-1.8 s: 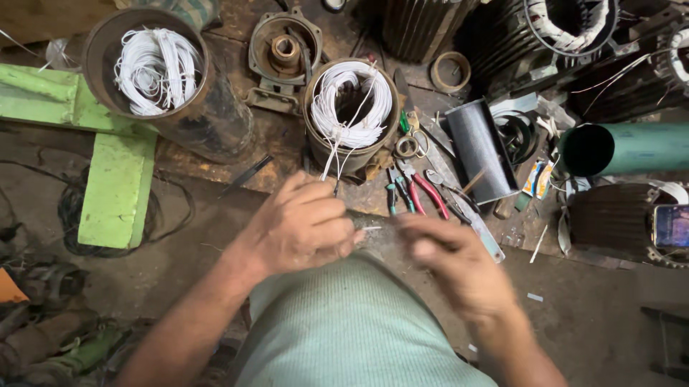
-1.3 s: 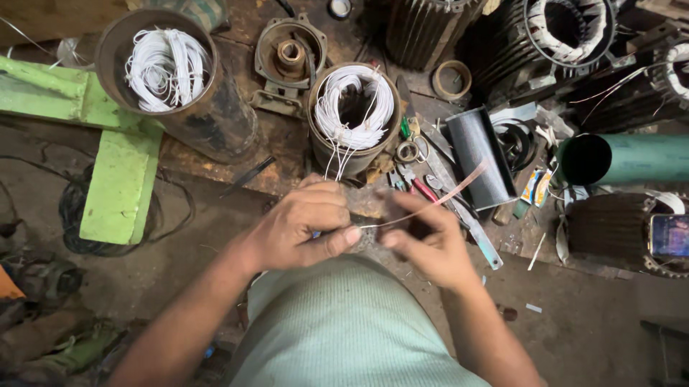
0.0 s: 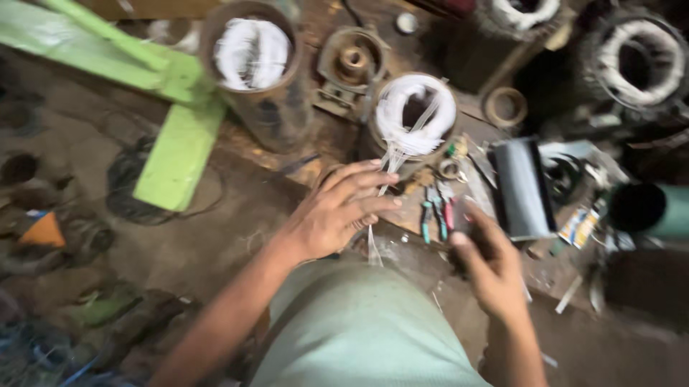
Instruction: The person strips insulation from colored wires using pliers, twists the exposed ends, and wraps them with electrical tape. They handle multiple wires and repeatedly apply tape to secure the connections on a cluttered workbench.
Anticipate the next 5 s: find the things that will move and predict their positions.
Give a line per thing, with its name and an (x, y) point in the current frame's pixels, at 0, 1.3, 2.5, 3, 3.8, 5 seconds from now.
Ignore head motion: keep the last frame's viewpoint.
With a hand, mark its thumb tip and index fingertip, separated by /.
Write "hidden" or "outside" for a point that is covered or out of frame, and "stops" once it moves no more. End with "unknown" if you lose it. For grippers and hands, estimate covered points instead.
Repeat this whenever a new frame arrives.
white lead wire with stripped copper end: (372, 239) (421, 242) (413, 224) (411, 232) (359, 188) (359, 188)
black cable with red, yellow and blue wires: (336, 238) (336, 238) (336, 238) (336, 238) (336, 238) (307, 185)
left hand: (380, 219)/(392, 201) (422, 251)/(402, 241) (404, 227)/(381, 226) (397, 230)/(383, 226) (275, 190)/(277, 180) (297, 196)/(308, 199)
right hand: (458, 240)/(467, 209) (469, 243)/(450, 215) (528, 217)/(518, 207) (558, 269)/(546, 241) (483, 186)/(506, 168) (377, 151)/(399, 104)

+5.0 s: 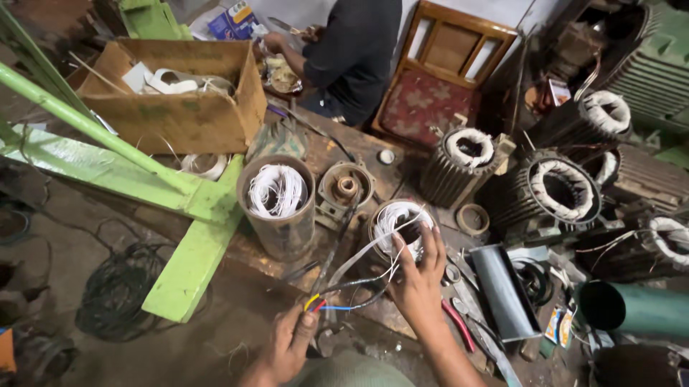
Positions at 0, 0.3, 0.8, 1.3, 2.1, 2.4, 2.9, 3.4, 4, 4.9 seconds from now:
white lead wire with stripped copper end: (385, 277) (385, 277) (385, 277) (385, 277) (385, 277) (385, 277) (385, 277) (385, 277) (266, 277) (251, 261)
black cable with red, yellow and blue wires: (318, 303) (326, 311) (318, 310) (307, 308) (280, 324) (277, 294) (288, 309) (289, 312) (293, 325) (282, 325)
left hand: (310, 315)/(317, 316) (317, 326)/(325, 312) (313, 328)/(306, 300) (297, 320)/(297, 286) (307, 298)/(318, 272) (292, 261)/(291, 235) (291, 326)/(301, 310) (292, 320)/(303, 318) (288, 344)/(295, 338) (285, 334)/(294, 321)
right hand: (378, 270)/(396, 234) (381, 265)/(399, 229) (393, 301)/(412, 279) (322, 332)/(320, 317) (299, 367)/(292, 342) (312, 332)/(309, 320) (319, 332)/(312, 316) (347, 352)/(361, 332) (301, 373)/(302, 368) (294, 369)/(298, 362)

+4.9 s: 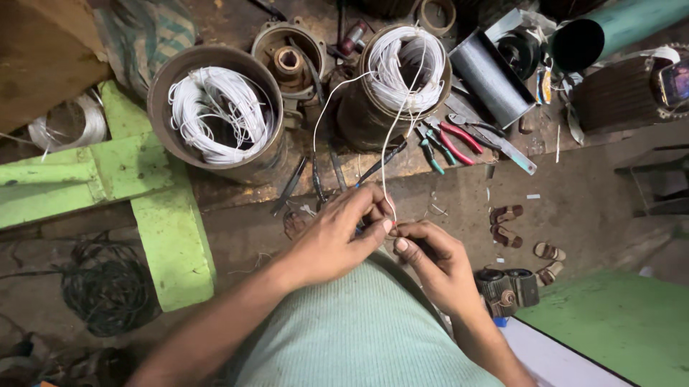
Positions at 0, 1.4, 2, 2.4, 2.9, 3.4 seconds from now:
white lead wire with stripped copper end: (384, 185) (394, 189) (399, 186) (401, 192) (404, 186) (409, 190)
black cable with red, yellow and blue wires: (364, 220) (365, 223) (367, 200) stops
left hand: (388, 227)/(385, 210) (393, 232)/(395, 216) (398, 228)/(396, 206) (400, 228)/(400, 193) (403, 233)/(403, 203) (407, 238)/(406, 209)
right hand: (399, 246)/(394, 238) (404, 249)/(401, 242) (400, 248)/(404, 245) (405, 261)/(405, 248) (420, 215)/(426, 213) (425, 269)/(421, 273)

